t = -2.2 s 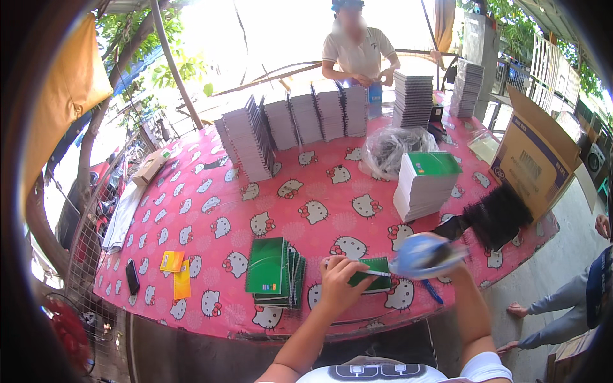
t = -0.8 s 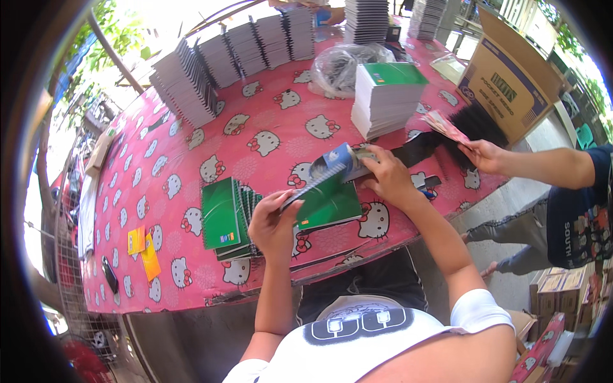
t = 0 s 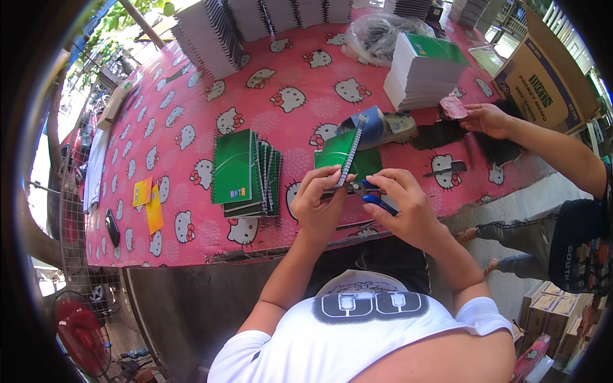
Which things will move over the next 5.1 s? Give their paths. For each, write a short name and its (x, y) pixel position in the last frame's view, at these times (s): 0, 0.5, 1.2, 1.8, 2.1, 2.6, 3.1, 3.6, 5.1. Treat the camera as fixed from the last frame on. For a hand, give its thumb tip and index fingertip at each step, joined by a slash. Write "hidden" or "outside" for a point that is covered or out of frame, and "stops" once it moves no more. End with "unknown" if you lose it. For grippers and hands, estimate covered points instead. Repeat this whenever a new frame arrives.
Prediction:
blue-handled pliers: (372, 193) (420, 164) (433, 177) stops
green spiral notebook: (341, 153) (275, 158) (233, 163) stops
green spiral notebook: (365, 163) (365, 163) (365, 163) (335, 169) (347, 183) (347, 171) (355, 171) (348, 176) (359, 176)
left hand: (344, 179)/(339, 176) (266, 164)/(250, 150) (250, 169)/(230, 127) (300, 195)/(299, 176) (323, 169)/(312, 151) (331, 183)/(331, 155) (354, 173)/(350, 167) (366, 176)/(359, 165) (361, 177)/(366, 170)
right hand: (369, 207)/(374, 180) (409, 177)/(415, 158) (330, 190)/(318, 182) (331, 176)/(321, 168) (353, 192)/(337, 175) (364, 175)/(372, 164) (447, 126)/(453, 126) (436, 140)/(437, 137) (376, 177)/(383, 167)

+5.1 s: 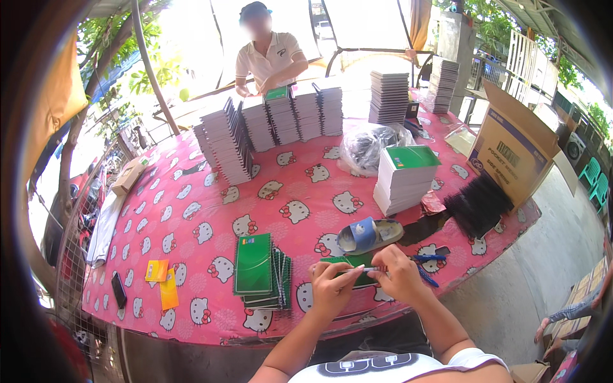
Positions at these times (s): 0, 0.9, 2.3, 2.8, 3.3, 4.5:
blue slide sandal: (370, 235) (367, 224) (374, 222) (380, 233) stops
blue-handled pliers: (424, 265) (424, 265) (424, 265) (421, 265) (365, 305) (422, 265)
green spiral notebook: (356, 274) (357, 273) (356, 269) (339, 270) (348, 270) (253, 262)
black spiral coil: (372, 269) (363, 270) (355, 259) (354, 269) (354, 268) (236, 263)
left hand: (358, 275)/(362, 269) (363, 278)/(354, 266) (331, 267)/(326, 256) (349, 290)/(348, 286) (340, 286)/(341, 283) (313, 298)/(302, 285)
right hand: (371, 273)/(375, 265) (390, 241)/(391, 227) (392, 235)/(393, 221) (413, 277)/(418, 259) (366, 299)/(359, 300) (336, 288)/(326, 282)

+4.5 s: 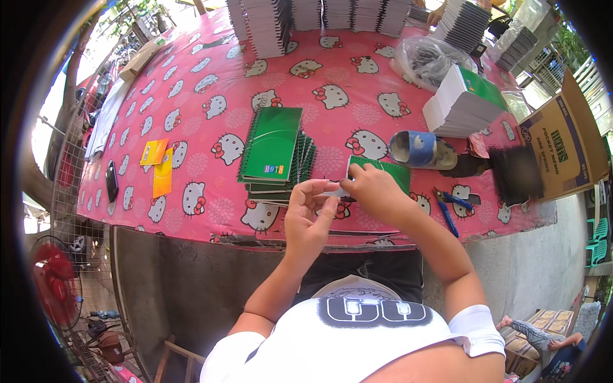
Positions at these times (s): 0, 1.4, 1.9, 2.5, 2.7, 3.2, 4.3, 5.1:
green spiral notebook: (381, 176) (382, 181) (390, 179) (388, 180) (391, 184) (399, 189) hidden (413, 197)
black spiral coil: hidden hidden (496, 161) (488, 158) (420, 178) (398, 181) hidden hidden
left hand: (335, 202)/(326, 183) (360, 190)/(367, 158) (393, 187)/(392, 181) (395, 189)/(393, 180) (396, 190)/(392, 182) (379, 180)/(376, 173) (388, 181)/(381, 177) (393, 186)/(385, 166)
right hand: (357, 196)/(349, 186) (387, 193)/(395, 183) (489, 164)/(494, 162) (481, 161)/(485, 159) (427, 182)/(430, 176) (397, 185)/(396, 180) (386, 179)/(392, 172) (417, 165)/(422, 148)

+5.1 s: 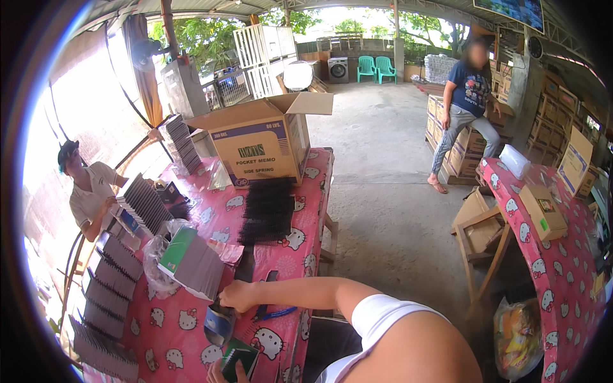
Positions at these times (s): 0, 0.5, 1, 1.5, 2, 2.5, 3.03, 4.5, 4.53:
blue-handled pliers: (269, 313) (269, 313) (269, 313) (269, 313) (260, 314) (237, 379) (252, 321) (275, 312) (275, 312)
green spiral notebook: (238, 359) (236, 362) (238, 360) (239, 357) (231, 367) (226, 366) outside outside outside
black spiral coil: hidden (232, 356) (232, 356) (222, 354) (228, 361) (220, 362) hidden hidden hidden
left hand: (237, 359)/(221, 361) (242, 360)/(229, 362) (229, 370)/(213, 368) (224, 374)/(212, 371) (244, 375)/(238, 375) (237, 378)/(229, 377) outside outside outside
right hand: (240, 315)/(226, 305) (247, 328)/(229, 321) (229, 326)/(219, 322) (228, 306)/(217, 300) (276, 312)/(260, 291) (259, 372)/(242, 361) (269, 328)/(259, 316) (335, 224)/(331, 223) (347, 237)/(342, 238)

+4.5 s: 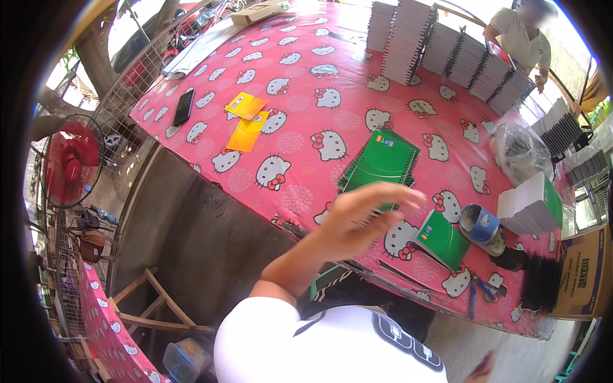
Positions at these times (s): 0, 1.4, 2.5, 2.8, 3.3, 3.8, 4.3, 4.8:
left hand: (402, 220)/(417, 200) (402, 366)/(406, 366) (404, 381)/(410, 381) (394, 369)/(403, 365) (392, 372)/(400, 371) (388, 373)/(392, 366) (422, 348)/(428, 343) (420, 234)/(423, 209)
right hand: (489, 355)/(488, 348) (440, 325)/(439, 318) (435, 329)/(435, 323) (433, 330)/(432, 325) (423, 341)/(423, 336) (398, 375)/(403, 375) (415, 362)/(425, 354) (399, 336)/(420, 335)

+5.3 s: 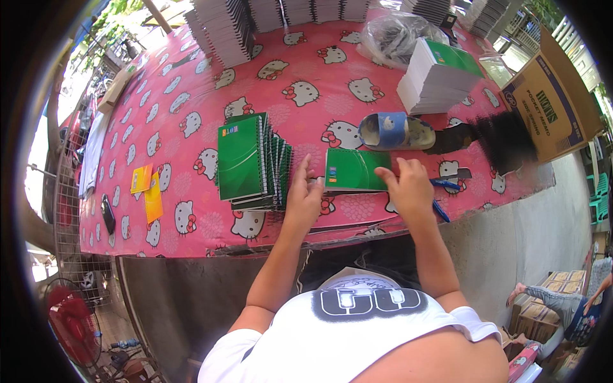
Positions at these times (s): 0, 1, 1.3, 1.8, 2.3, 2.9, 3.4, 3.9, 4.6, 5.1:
green spiral notebook: (358, 169) (347, 171) (358, 178) (347, 176) (351, 175) (351, 180) stops
black spiral coil: hidden hidden hidden hidden (484, 133) (399, 158) (374, 178) (372, 179) (381, 183) (378, 178)
left hand: (319, 181)/(306, 157) (317, 175)/(312, 162) (332, 173)/(328, 159) (335, 177)/(334, 150) (361, 174)/(358, 168) (361, 180)/(355, 172) (361, 183)/(354, 176) (362, 183)/(356, 173) (361, 184)/(360, 176) (361, 183)/(361, 171)
right hand: (384, 174)/(396, 164) (347, 176)/(333, 158) (383, 178)/(388, 151) (357, 181)/(364, 171) (470, 135)/(477, 135) (407, 161)/(407, 155) (381, 175)/(383, 168) (378, 183)/(376, 172) (383, 185)/(388, 177) (409, 148)/(409, 129)

